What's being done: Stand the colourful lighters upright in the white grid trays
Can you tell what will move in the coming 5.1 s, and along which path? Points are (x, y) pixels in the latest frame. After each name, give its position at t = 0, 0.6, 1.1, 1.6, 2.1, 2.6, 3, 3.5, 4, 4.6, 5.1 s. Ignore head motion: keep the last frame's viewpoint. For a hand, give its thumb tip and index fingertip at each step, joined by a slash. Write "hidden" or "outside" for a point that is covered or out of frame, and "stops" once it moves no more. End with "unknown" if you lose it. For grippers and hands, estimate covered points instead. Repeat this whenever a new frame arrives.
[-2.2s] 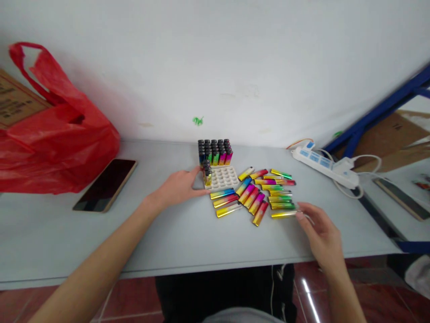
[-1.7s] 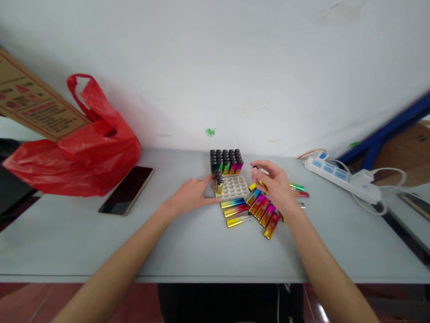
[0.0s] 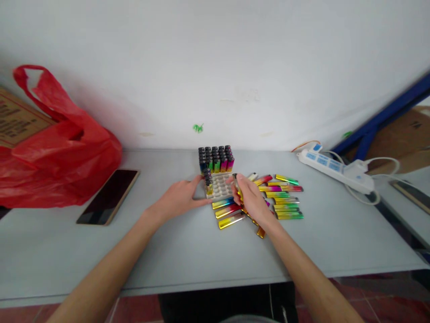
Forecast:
silver and gold lighter: (238, 188) (216, 190) (207, 192) stops
green and gold lighter: (288, 179) (288, 179) (288, 179) (285, 179) (285, 161) (251, 167) (234, 185) (238, 186) (236, 188) (223, 189) (216, 180)
right hand: (235, 174)/(229, 187) (216, 190)/(218, 192) (223, 187)/(225, 186) (290, 182)/(287, 178) (291, 163)/(294, 156) (252, 158)/(249, 154) (224, 185)/(222, 187) (228, 186)/(236, 196) (226, 185)/(235, 197) (220, 183)/(226, 192) (214, 180)/(216, 181)

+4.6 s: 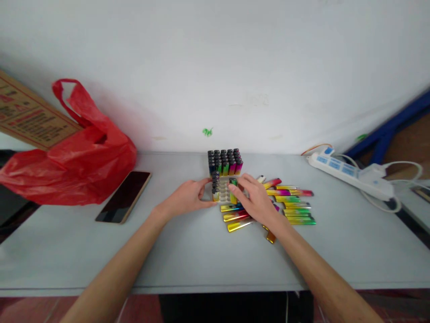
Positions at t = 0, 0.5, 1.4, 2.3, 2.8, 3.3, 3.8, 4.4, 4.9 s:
green and gold lighter: (233, 191) (225, 183) (223, 176) stops
red and gold lighter: (272, 183) (272, 183) (272, 183) (273, 169) (256, 180) (254, 185) (254, 184) (239, 184) (230, 180)
right hand: (230, 185)/(236, 194) (223, 182)/(224, 183) (227, 182)/(225, 178) (275, 173)/(271, 171) (252, 168)/(249, 180) (241, 178)/(252, 195) (241, 178)/(251, 193) (234, 184)/(237, 191) (229, 180)/(229, 183)

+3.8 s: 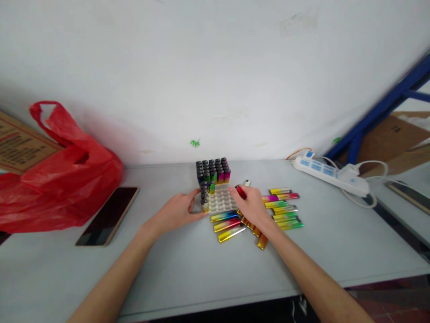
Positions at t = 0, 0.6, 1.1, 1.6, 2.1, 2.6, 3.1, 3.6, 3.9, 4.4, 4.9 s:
red and gold lighter: (241, 192) (227, 193) (218, 190) (212, 189) stops
green and gold lighter: (291, 225) (291, 225) (291, 225) (291, 225) (291, 225) (297, 233) (276, 182) (239, 190) (243, 190) (237, 195) (224, 192)
right hand: (229, 187)/(240, 201) (222, 193)/(226, 200) (218, 190)/(219, 192) (212, 192)/(217, 192) (236, 193)/(236, 193) (301, 238)/(296, 229) (273, 173)/(268, 177) (233, 177)/(243, 199) (239, 181)/(243, 198) (235, 183)/(239, 203) (222, 193)/(224, 196)

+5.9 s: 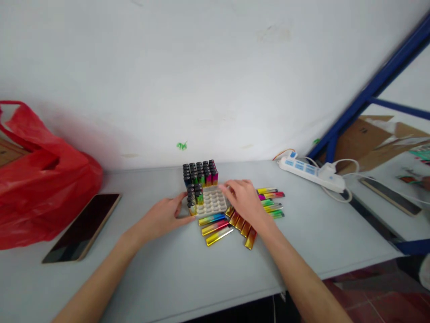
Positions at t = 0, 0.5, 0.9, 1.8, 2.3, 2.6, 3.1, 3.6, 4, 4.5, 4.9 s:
red and gold lighter: (275, 195) (275, 195) (274, 197) (217, 194) (216, 198) (217, 198) (206, 197) (204, 200) (203, 203) stops
right hand: (219, 188)/(223, 193) (281, 185)/(278, 183) (280, 202)/(279, 199) (212, 179)/(222, 202) (212, 184)/(220, 207) (214, 186)/(219, 207) (203, 198)/(208, 203) (201, 201)/(203, 202) (198, 208)/(202, 207) (247, 184)/(246, 181) (266, 188)/(265, 185)

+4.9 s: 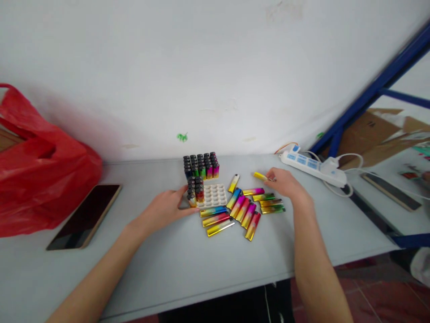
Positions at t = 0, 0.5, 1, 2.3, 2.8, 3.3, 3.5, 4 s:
silver and gold lighter: (264, 178) (218, 177) (214, 186) (214, 188) (202, 197) (203, 202) (200, 201) (200, 200)
right hand: (266, 181)/(266, 179) (226, 171)/(224, 172) (212, 173)/(218, 196) (214, 178)/(210, 191) (203, 196)/(205, 200) (202, 203)/(207, 203) (198, 205)/(209, 209) (264, 186)/(261, 184)

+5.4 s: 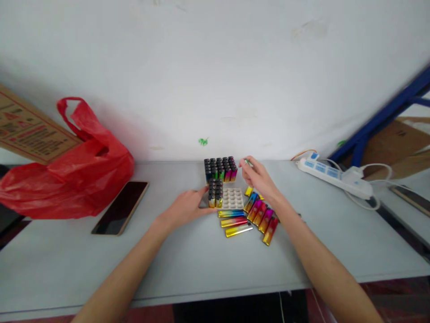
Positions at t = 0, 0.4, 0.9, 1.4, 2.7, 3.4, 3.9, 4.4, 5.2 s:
green and gold lighter: (247, 165) (241, 186) (239, 189) (234, 182) (227, 184) stops
red and gold lighter: (271, 231) (271, 231) (271, 231) (271, 231) (271, 231) (269, 230) (270, 233) (259, 181) (249, 186)
right hand: (241, 160)/(243, 170) (232, 185)/(241, 196) (230, 186)/(234, 195) (228, 183)/(231, 189) (287, 205)/(283, 202) (281, 236)/(271, 224) (280, 233)/(274, 229) (258, 169)/(257, 174) (241, 180)/(249, 200)

